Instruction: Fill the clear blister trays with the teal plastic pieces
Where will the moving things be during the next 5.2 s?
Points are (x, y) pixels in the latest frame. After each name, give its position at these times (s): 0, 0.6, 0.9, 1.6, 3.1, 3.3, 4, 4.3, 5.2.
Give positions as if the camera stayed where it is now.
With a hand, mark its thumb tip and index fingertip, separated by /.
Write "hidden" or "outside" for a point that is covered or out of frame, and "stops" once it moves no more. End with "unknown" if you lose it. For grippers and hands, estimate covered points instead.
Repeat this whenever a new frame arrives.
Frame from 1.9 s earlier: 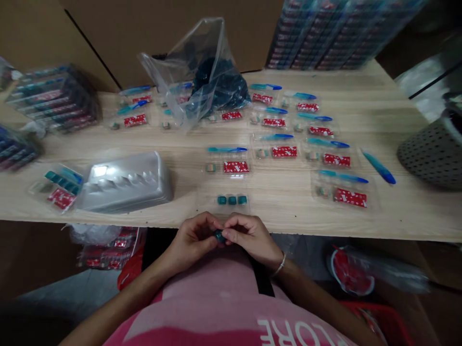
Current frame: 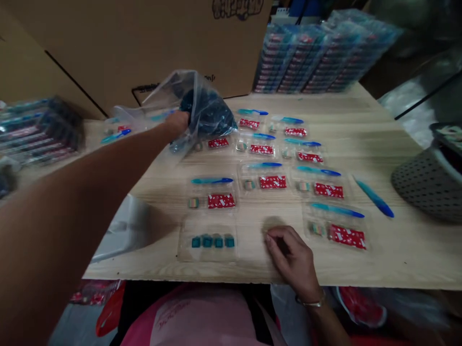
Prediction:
clear blister tray for teal pieces: (208, 240) (208, 240) (208, 240) (208, 240) (205, 247) (205, 249) (211, 189) (205, 189) (13, 226)
clear tray with red packet and blue knife: (212, 194) (212, 194) (212, 194) (212, 194) (212, 194) (212, 194) (212, 194) (208, 196) (16, 244)
handful of teal plastic pieces: hidden (267, 221) (250, 227) stops
teal plastic piece: (196, 242) (196, 242) (196, 242) (196, 242) (196, 242) (197, 247) (202, 187) hidden hidden
teal plastic piece: hidden hidden (282, 237) (237, 272) (184, 245) (185, 247) (190, 189) hidden hidden
right hand: (269, 237)/(267, 240) (278, 240)/(279, 231) (291, 241)/(285, 237) (238, 276)/(241, 269) (229, 233)/(225, 230) (220, 278)/(210, 242) (228, 187)/(228, 172) (217, 205)/(215, 185) (140, 264)/(143, 211)

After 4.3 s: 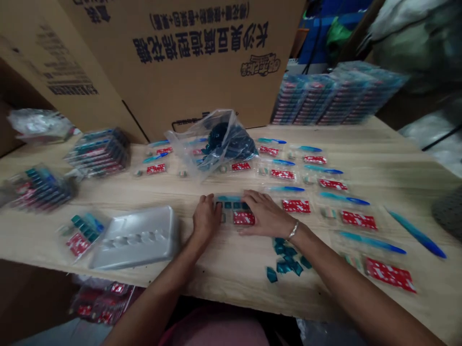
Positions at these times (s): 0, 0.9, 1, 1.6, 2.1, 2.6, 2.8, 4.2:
clear blister tray for teal pieces: (232, 207) (111, 217) (76, 221) (89, 226) (75, 215) stops
clear tray with red packet and blue knife: (235, 214) (100, 235) (64, 235) (82, 237) (69, 224) stops
left hand: (218, 203)/(216, 195) (68, 222)/(60, 208) (43, 225)/(38, 214) (95, 239)/(77, 223) (89, 237)/(79, 219) (172, 268)/(172, 255) (157, 258)/(158, 232) (180, 282)/(201, 266)
right hand: (244, 224)/(242, 204) (188, 267)/(193, 220) (201, 251)/(201, 222) (146, 261)/(154, 249) (138, 259)/(145, 258) (239, 231)/(236, 236) (235, 240)/(231, 242) (233, 220)/(232, 224)

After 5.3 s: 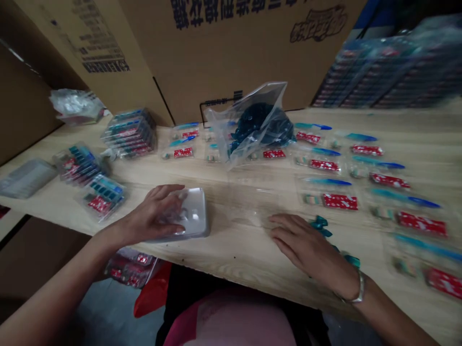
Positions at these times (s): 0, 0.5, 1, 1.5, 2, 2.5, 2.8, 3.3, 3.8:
clear blister tray for teal pieces: hidden (256, 245) (256, 245) (259, 246) (268, 257) (261, 261) (262, 260) (270, 262) (281, 269)
clear blister tray for teal pieces: (249, 213) (263, 207) stops
teal plastic piece: hidden hidden (312, 273) (295, 257) (296, 268) stops
teal plastic piece: hidden hidden hidden hidden (359, 262) (275, 264) (288, 268) (284, 266) (284, 266)
right hand: (276, 236)/(272, 240) (359, 228)/(350, 229) (314, 274)/(304, 269) (300, 263)/(291, 262) (359, 267)/(346, 261) (281, 270)/(278, 271) (286, 271)/(291, 277) (315, 274)/(302, 263) (336, 274)/(330, 277)

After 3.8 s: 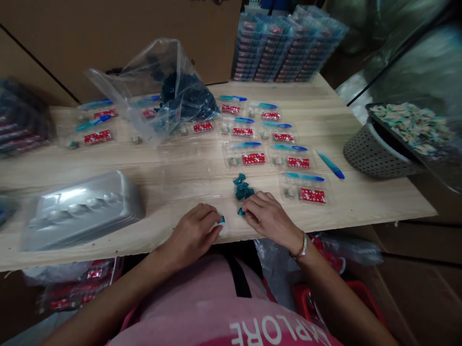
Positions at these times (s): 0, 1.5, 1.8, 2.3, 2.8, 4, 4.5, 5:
clear blister tray for teal pieces: (205, 224) (200, 223) (200, 223) (200, 223) (200, 223) (200, 223) (200, 223) (194, 229)
teal plastic piece: (241, 211) (200, 224) stops
teal plastic piece: hidden (252, 206) (221, 236) (199, 259) (187, 225) stops
teal plastic piece: hidden hidden hidden hidden hidden (221, 237) (179, 255) (171, 233)
left hand: (221, 225)/(224, 223) (186, 230)/(188, 229) (217, 244)/(216, 235) (200, 269)/(191, 257) (188, 222)/(192, 224) (193, 252)/(196, 244) (178, 255)/(175, 255) (168, 235)/(172, 236)
right hand: (247, 213)/(243, 217) (257, 213)/(253, 218) (228, 239)/(232, 239) (237, 227)/(236, 229) (264, 215)/(259, 217) (222, 240)/(220, 234) (181, 259)/(171, 257) (174, 236)/(177, 234)

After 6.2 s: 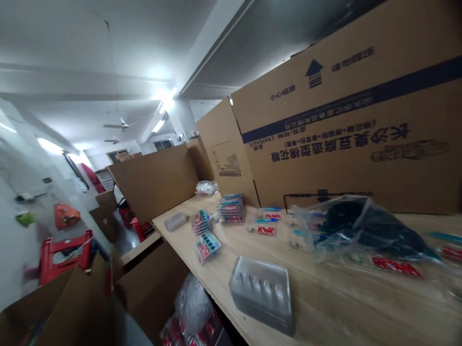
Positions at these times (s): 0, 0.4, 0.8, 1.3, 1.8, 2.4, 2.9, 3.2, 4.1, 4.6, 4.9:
clear blister tray for teal pieces: hidden hidden hidden outside outside outside outside hidden hidden outside (297, 304)
clear tray with red packet and blue knife: hidden hidden hidden hidden hidden hidden hidden hidden hidden outside (296, 329)

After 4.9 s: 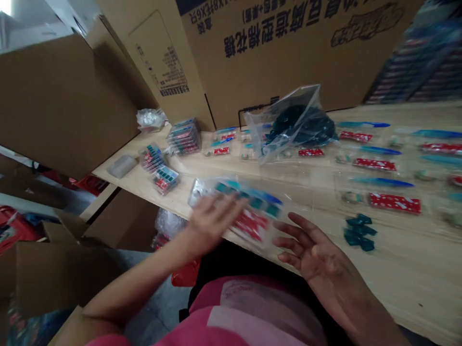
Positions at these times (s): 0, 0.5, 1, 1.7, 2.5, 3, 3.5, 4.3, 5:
clear blister tray for teal pieces: (244, 200) (204, 182) (180, 172) stops
clear tray with red packet and blue knife: (242, 217) (203, 192) (182, 177) stops
clear tray with red packet and blue knife: (384, 195) (384, 195) (384, 195) (385, 191) (370, 225) (370, 231) (359, 208) (366, 208) (366, 208)
clear blister tray for teal pieces: hidden hidden (296, 216) (297, 212) (298, 209) (293, 207) (290, 229) (309, 237) (309, 237)
handful of teal plastic pieces: (359, 232) (359, 232) (359, 232) (385, 226) outside outside outside stops
teal plastic piece: hidden hidden hidden hidden hidden hidden hidden (458, 237) (315, 274)
right hand: (313, 245)/(291, 217) (300, 208)/(292, 210) (338, 217)/(326, 214) (382, 239)/(368, 223) (346, 236)/(342, 237) outside/(452, 250) (376, 229)/(366, 215) outside/(461, 248) (326, 284)/(328, 290)

